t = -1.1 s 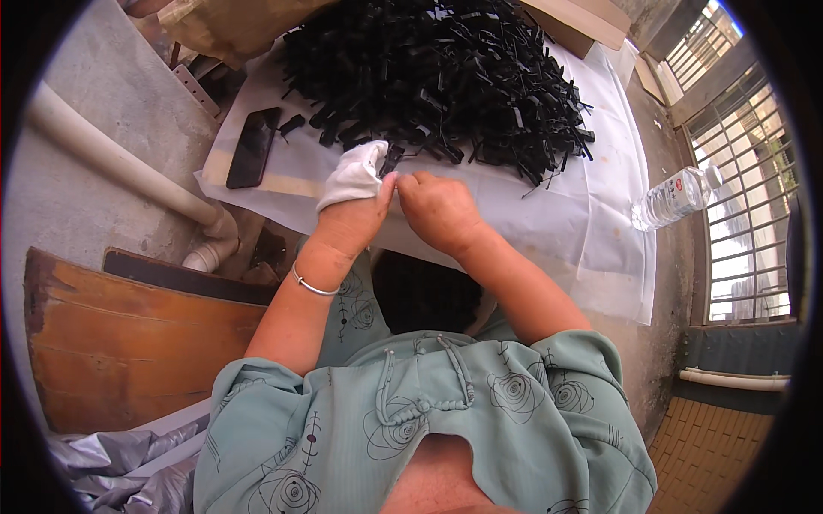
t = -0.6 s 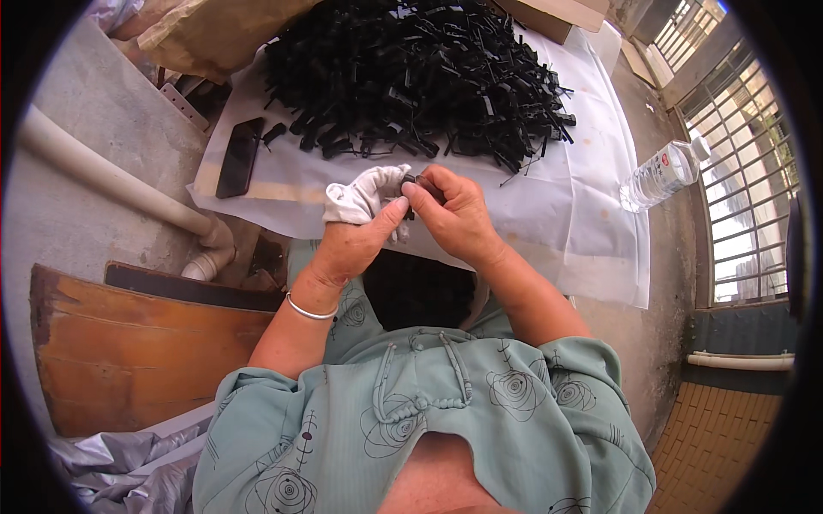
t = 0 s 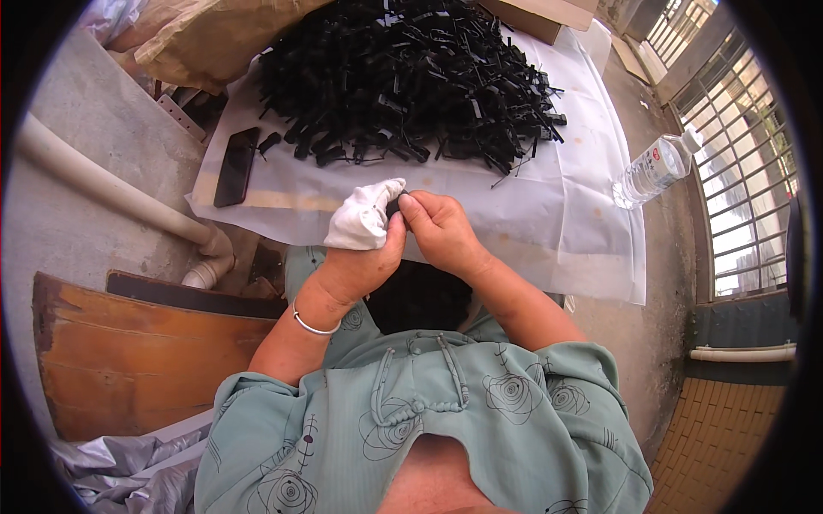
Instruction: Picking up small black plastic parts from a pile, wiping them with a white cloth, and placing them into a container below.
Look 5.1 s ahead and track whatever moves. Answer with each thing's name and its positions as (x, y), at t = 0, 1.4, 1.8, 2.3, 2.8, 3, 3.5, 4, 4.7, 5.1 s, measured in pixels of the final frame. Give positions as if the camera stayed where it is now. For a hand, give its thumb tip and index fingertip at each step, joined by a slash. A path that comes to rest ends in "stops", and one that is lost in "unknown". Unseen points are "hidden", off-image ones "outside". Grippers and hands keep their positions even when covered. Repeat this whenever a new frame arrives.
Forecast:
small black plastic part: (395, 204) (397, 210) (423, 213) (433, 209) (423, 208) hidden hidden hidden hidden hidden
black plastic part with T-shaped stem: hidden hidden hidden hidden hidden hidden (465, 173) (444, 204) stops
left hand: (397, 213)/(399, 187) (401, 220)/(413, 199) (425, 224)/(430, 204) (437, 215)/(455, 193) (434, 225)/(448, 201) (440, 232)/(446, 203) (448, 158)/(441, 133) (419, 161)/(428, 146) (354, 297)/(361, 285) (375, 333)/(382, 315)
right hand: (401, 199)/(400, 222) (419, 219)/(425, 224) (431, 218)/(433, 230) (505, 156)/(509, 169) (477, 166)/(481, 159) (486, 171)/(490, 163) (481, 180)/(480, 173) (453, 179)/(455, 172) (428, 312)/(428, 308) (422, 317)/(420, 313)

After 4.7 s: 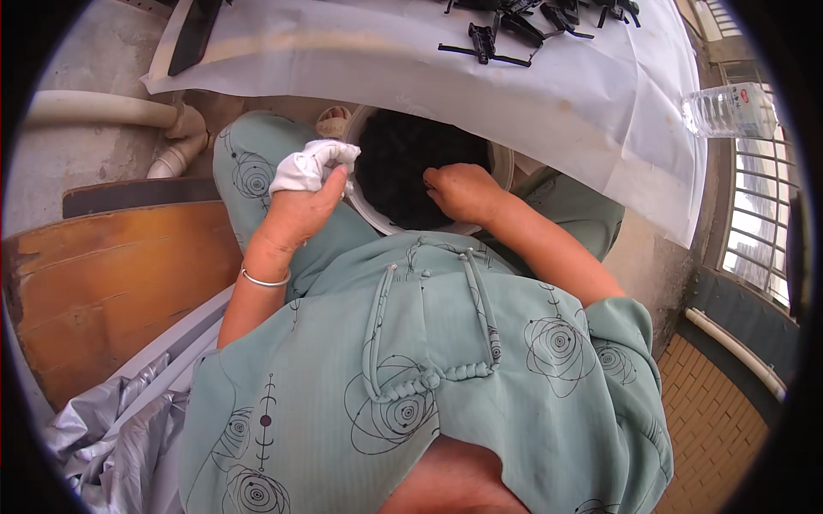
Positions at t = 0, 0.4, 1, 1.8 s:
small black plastic part: hidden hidden (425, 195) (426, 163)
left hand: (343, 166)/(353, 152) (368, 214)/(378, 192) (384, 235)/(386, 226) (428, 190)/(421, 167)
right hand: (436, 192)/(436, 186) (428, 197)/(425, 192) (426, 205)/(421, 191) (427, 196)/(446, 169)

